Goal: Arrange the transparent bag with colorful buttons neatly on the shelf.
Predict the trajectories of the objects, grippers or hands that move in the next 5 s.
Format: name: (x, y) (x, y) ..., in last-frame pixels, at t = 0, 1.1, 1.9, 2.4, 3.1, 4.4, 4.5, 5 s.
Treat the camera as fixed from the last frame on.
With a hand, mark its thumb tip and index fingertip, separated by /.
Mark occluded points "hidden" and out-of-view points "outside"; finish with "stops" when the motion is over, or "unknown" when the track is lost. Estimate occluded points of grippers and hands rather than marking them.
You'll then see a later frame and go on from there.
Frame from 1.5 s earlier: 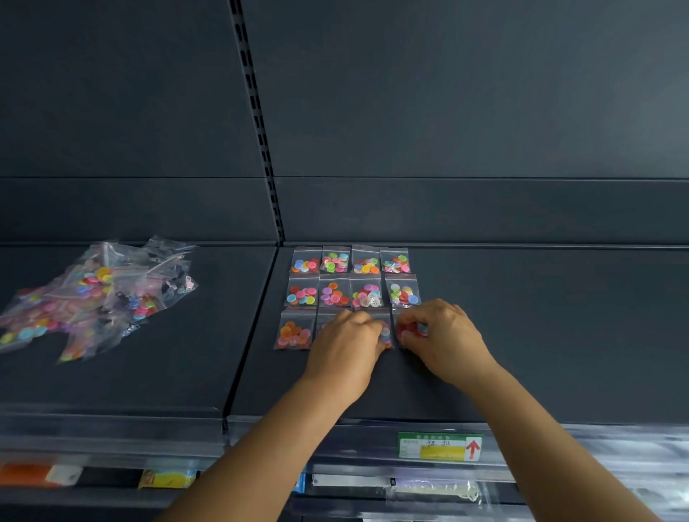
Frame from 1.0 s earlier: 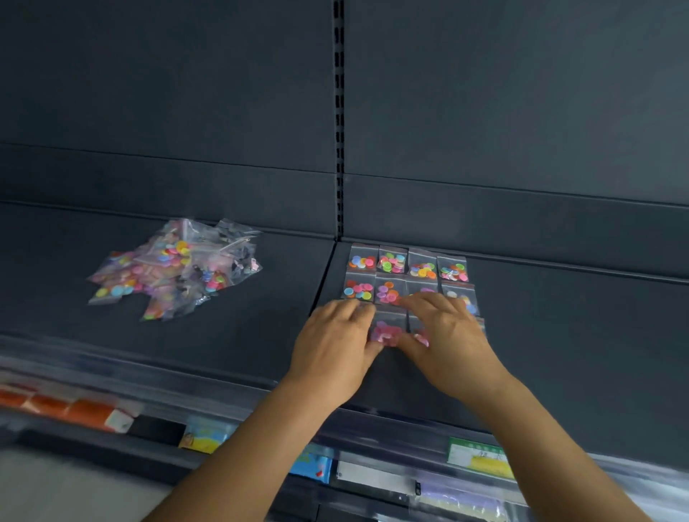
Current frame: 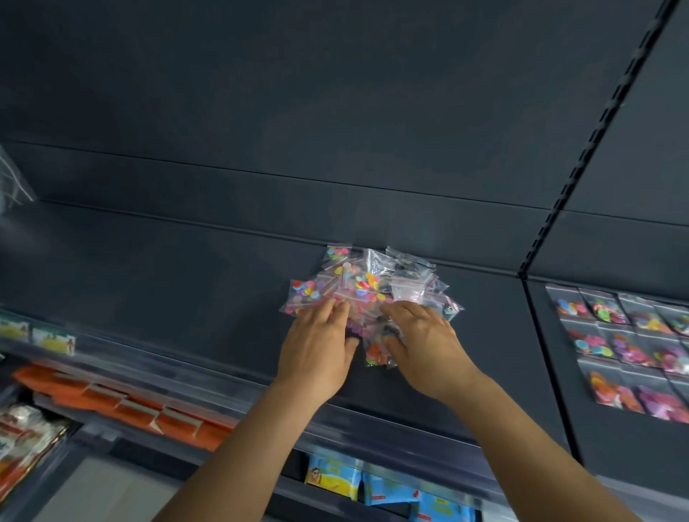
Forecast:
clear bag of colorful buttons: hidden (317, 326) (292, 312) (374, 312) (594, 385) (644, 451) (651, 454) (637, 447)
clear bag of colorful buttons: hidden (339, 303) (339, 302) (400, 311) (633, 398) outside outside outside
left hand: (358, 329)/(346, 288) (310, 324)/(306, 322) (288, 309)/(286, 307) (376, 294)/(379, 295) (606, 370)/(611, 369) (666, 452)/(653, 424) (664, 450)/(650, 412) (493, 387)/(478, 336)
right hand: (384, 330)/(379, 298) (341, 309)/(316, 294) (338, 300)/(337, 298) (393, 298)/(400, 289) (633, 372)/(627, 386) outside/(673, 447) (685, 454)/(669, 439) (504, 392)/(498, 336)

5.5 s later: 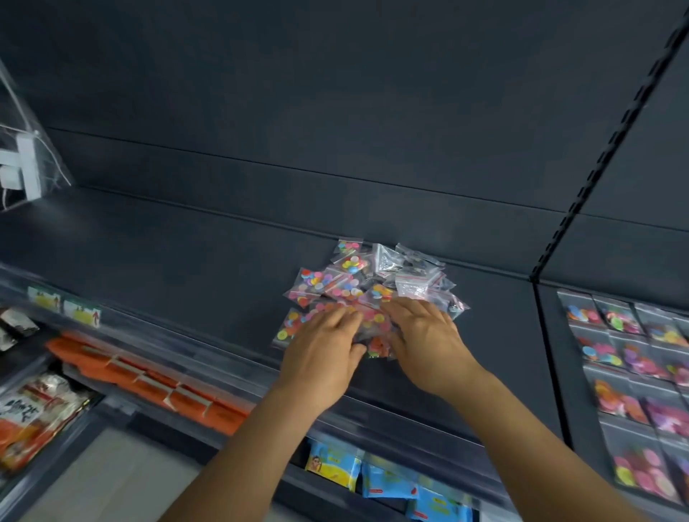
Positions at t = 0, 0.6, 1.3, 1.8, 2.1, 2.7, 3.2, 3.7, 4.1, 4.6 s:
clear bag of colorful buttons: hidden (346, 335) (345, 307) (471, 331) (635, 371) outside outside outside outside outside
clear bag of colorful buttons: (379, 293) (377, 295) (374, 299) (510, 321) (663, 378) outside outside outside outside outside
left hand: (366, 337)/(362, 302) (346, 332)/(324, 300) (335, 298)/(336, 299) (464, 303)/(468, 308) (640, 357)/(638, 356) outside outside outside outside (587, 419)/(566, 354)
right hand: (385, 327)/(378, 292) (362, 317)/(341, 287) (380, 280)/(378, 286) (515, 302)/(516, 311) (660, 356)/(664, 363) outside outside outside outside (605, 432)/(592, 358)

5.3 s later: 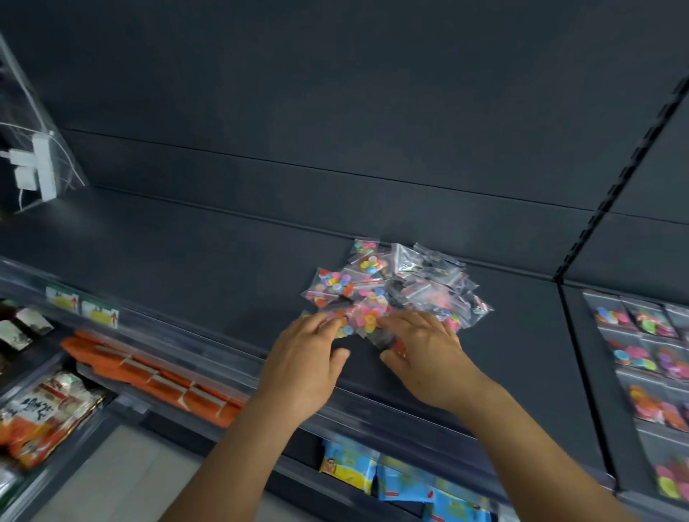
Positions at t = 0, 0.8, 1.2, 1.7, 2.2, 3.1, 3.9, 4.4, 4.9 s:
clear bag of colorful buttons: hidden (328, 321) (355, 306) (517, 319) outside outside outside outside outside
clear bag of colorful buttons: (368, 313) (362, 317) (386, 291) (551, 299) outside outside outside outside outside
left hand: (348, 339)/(340, 304) (325, 329)/(320, 282) (363, 298)/(358, 275) (522, 291)/(532, 289) outside outside outside outside outside
right hand: (381, 346)/(374, 310) (360, 324)/(368, 312) (392, 292)/(385, 277) (554, 288)/(554, 282) outside outside outside outside outside

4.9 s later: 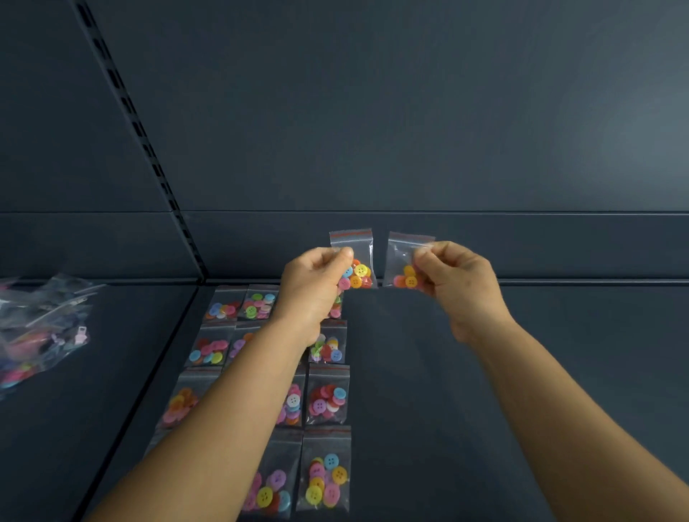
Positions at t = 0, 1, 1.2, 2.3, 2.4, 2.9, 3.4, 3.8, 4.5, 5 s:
clear bag of colorful buttons: (353, 259) (370, 301) (366, 301) stops
clear bag of colorful buttons: (408, 262) (399, 301) stops
left hand: (349, 250)/(350, 256) (369, 314)/(375, 302) (364, 315)/(370, 305) (314, 315)/(293, 273) (281, 328)/(257, 284) (42, 403)/(10, 353) outside outside outside outside
right hand: (415, 249)/(414, 261) (401, 310)/(400, 314) (397, 311)/(400, 317) (328, 317)/(329, 276) (293, 330)/(294, 279) (47, 405)/(66, 338) outside outside outside outside

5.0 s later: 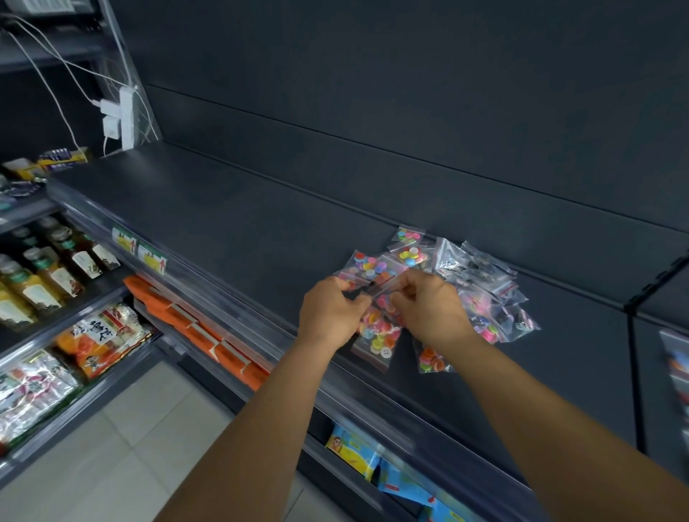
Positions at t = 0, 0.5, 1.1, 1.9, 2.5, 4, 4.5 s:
clear bag of colorful buttons: (369, 309) (414, 277) outside outside outside outside hidden
clear bag of colorful buttons: (391, 299) (452, 274) outside outside outside hidden hidden
left hand: (367, 293)/(355, 287) (390, 253)/(397, 254) outside outside outside (570, 385)/(545, 321) (401, 345)/(394, 318)
right hand: (397, 292)/(395, 295) (462, 256)/(459, 264) outside outside outside (585, 395)/(592, 325) (434, 350)/(422, 338)

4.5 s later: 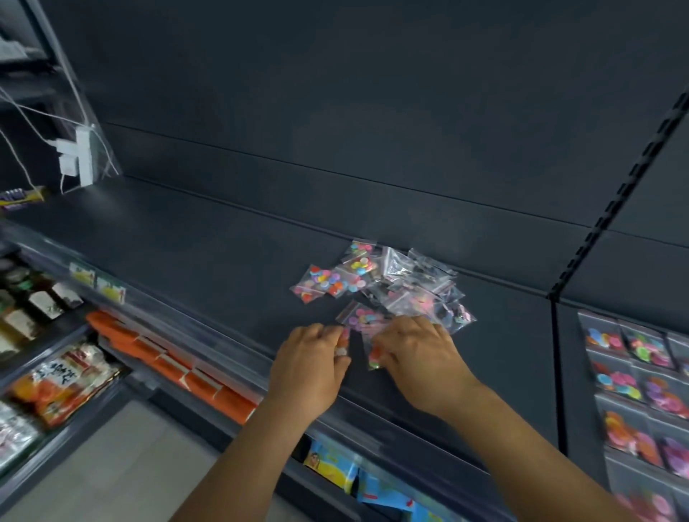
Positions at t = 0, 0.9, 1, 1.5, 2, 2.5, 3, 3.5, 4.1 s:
clear bag of colorful buttons: (340, 343) (326, 310) (326, 303) (327, 277) (322, 280) (319, 285) (311, 285) (293, 293) (285, 302)
clear bag of colorful buttons: (363, 319) (363, 319) (363, 319) (363, 319) (363, 319) (363, 319) (363, 319) (328, 319) (335, 323)
left hand: (350, 347)/(345, 323) (325, 310)/(318, 291) (328, 301)/(317, 280) (331, 275)/(331, 276) (330, 279)/(329, 275) (325, 283)/(312, 274) (311, 279)/(311, 281) (286, 284)/(294, 285) (279, 290)/(285, 291)
right hand: (379, 348)/(370, 338) (318, 308)/(308, 291) (323, 300)/(318, 295) (337, 285)/(342, 284) (347, 280)/(347, 296) (337, 288)/(337, 291) (343, 280)/(338, 294) (327, 312)/(322, 312) (326, 324)/(329, 298)

